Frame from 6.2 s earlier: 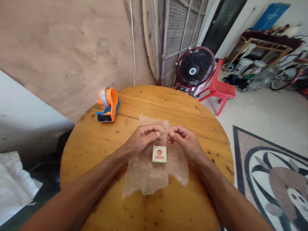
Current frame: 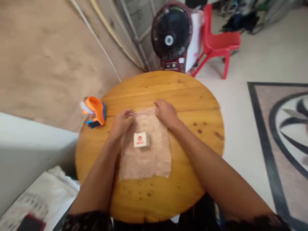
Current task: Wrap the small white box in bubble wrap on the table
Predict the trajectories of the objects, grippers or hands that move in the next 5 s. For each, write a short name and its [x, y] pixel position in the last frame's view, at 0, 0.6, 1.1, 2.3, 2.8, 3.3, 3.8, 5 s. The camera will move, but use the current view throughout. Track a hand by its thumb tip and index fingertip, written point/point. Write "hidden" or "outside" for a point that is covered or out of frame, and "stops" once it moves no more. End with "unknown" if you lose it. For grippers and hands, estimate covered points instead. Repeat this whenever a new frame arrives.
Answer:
small white box with red logo: [141, 140] [141, 140] [141, 140] [141, 140] [141, 140] hidden hidden [134, 152]
sheet of bubble wrap: [145, 145] [144, 147] [138, 150] [130, 150] [123, 157] [127, 162] [125, 162] [132, 165]
left hand: [132, 117]/[132, 111] [128, 118]/[131, 114] [129, 116]/[130, 117] [128, 119]/[132, 119] [113, 120]/[115, 118] [131, 136]/[130, 144] [122, 140]/[126, 147] [129, 160]/[130, 148]
right hand: [156, 107]/[151, 104] [150, 113]/[147, 107] [142, 114]/[139, 106] [135, 111]/[138, 115] [132, 112]/[137, 118] [122, 127]/[127, 131] [117, 130]/[125, 135] [134, 114]/[141, 117]

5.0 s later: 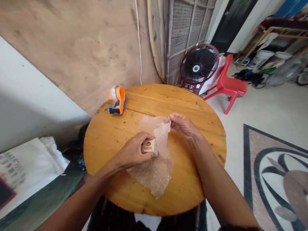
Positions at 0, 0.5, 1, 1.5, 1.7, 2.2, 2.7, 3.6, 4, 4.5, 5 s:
small white box with red logo: [149, 147] [150, 161] hidden hidden hidden hidden hidden hidden hidden hidden hidden
sheet of bubble wrap: [154, 156] [154, 162] [148, 178] [129, 188] [125, 191] [125, 187] [125, 183] [122, 183] [124, 183] [126, 182] [130, 180]
left hand: [150, 152]/[154, 142] [150, 162]/[158, 152] [156, 146]/[148, 159] [131, 170]/[130, 181] [123, 175]/[125, 188] [117, 168]/[127, 177] [121, 167]/[123, 177] [122, 174]/[124, 182] [119, 175]/[116, 181] [120, 169]/[126, 168] [122, 170]/[125, 167]
right hand: [170, 116]/[171, 120] [169, 118]/[169, 122] [148, 135]/[151, 140] [122, 162]/[130, 167] [121, 162]/[127, 169] [124, 168]/[127, 175] [129, 170]/[131, 177] [133, 165]/[133, 172] [140, 160]/[141, 166] [138, 162]/[138, 166] [156, 149]/[157, 153]

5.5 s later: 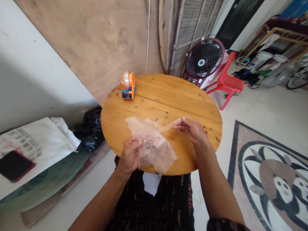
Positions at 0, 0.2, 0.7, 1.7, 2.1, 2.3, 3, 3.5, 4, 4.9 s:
strip of clear tape: [170, 126] [176, 118] [176, 117] [174, 116] [169, 116] [174, 118] [167, 121] [163, 118] [178, 124] hidden
left hand: [144, 141]/[143, 139] [142, 141]/[142, 139] [145, 141]/[144, 137] [154, 137]/[151, 137] [152, 137]/[149, 139] [152, 137]/[147, 140] [156, 138]/[151, 142] [159, 136]/[157, 138] [157, 140]/[154, 143] [132, 156]/[132, 162]
right hand: [181, 117]/[179, 122] [185, 113]/[183, 118] [189, 112]/[185, 118] [181, 108]/[181, 110] [173, 107]/[174, 108] [173, 108]/[174, 109] [174, 112]/[176, 114] [172, 112]/[172, 114] [179, 109]/[180, 114] [154, 123]/[159, 128]

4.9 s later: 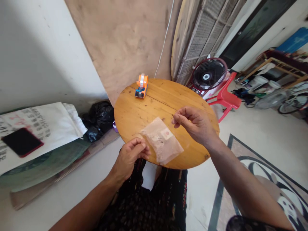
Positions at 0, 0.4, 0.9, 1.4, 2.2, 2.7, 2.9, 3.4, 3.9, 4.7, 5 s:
strip of clear tape: hidden hidden hidden hidden [153, 199] [166, 204] [164, 203] [157, 208] [166, 187] [160, 148] [155, 144]
left hand: [147, 143]/[146, 148] [144, 135]/[165, 140] [138, 164]/[154, 186] [135, 165]/[168, 185] [138, 182]/[160, 199] [146, 220]/[156, 223] [146, 218]/[153, 216] [132, 212]/[138, 196] [144, 191]/[145, 179] [151, 159]/[149, 149] [148, 152]/[146, 143]
right hand: [174, 116]/[175, 122] [171, 119]/[170, 124] [163, 144]/[165, 144] [164, 166]/[163, 158] [166, 185]/[166, 173] [171, 178]/[166, 182] [176, 175]/[171, 182] [192, 215]/[188, 209] [198, 197]/[185, 189] [171, 141]/[171, 135] [167, 136]/[167, 133]

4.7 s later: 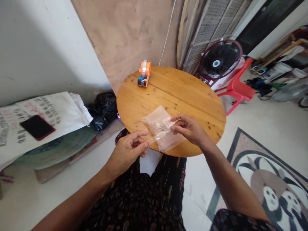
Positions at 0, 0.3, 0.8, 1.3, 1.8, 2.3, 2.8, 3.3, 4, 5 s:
sheet of bubble wrap: [164, 128] [164, 128] [164, 128] [164, 128] [164, 128] [164, 128] [164, 128] [164, 128] [158, 125] [157, 126]
strip of clear tape: [160, 134] [156, 131] [156, 130] [155, 131] [155, 130] [157, 130] [157, 129] [152, 131] [154, 130] [155, 129]
left hand: [150, 144]/[149, 135] [148, 138]/[146, 130] [148, 136]/[147, 128] [148, 135]/[147, 128] [148, 135]/[147, 128] [147, 135]/[147, 128] [148, 135]/[147, 129] [145, 134]/[146, 128] [144, 133]/[147, 127] [145, 136]/[151, 127]
right hand: [172, 128]/[172, 122] [168, 124]/[168, 121] [167, 123]/[167, 121] [167, 122]/[166, 120] [166, 122]/[166, 120] [168, 123]/[172, 117] [173, 121]/[176, 115] [156, 138]/[157, 130] [164, 132]/[161, 131] [163, 132]/[160, 131]

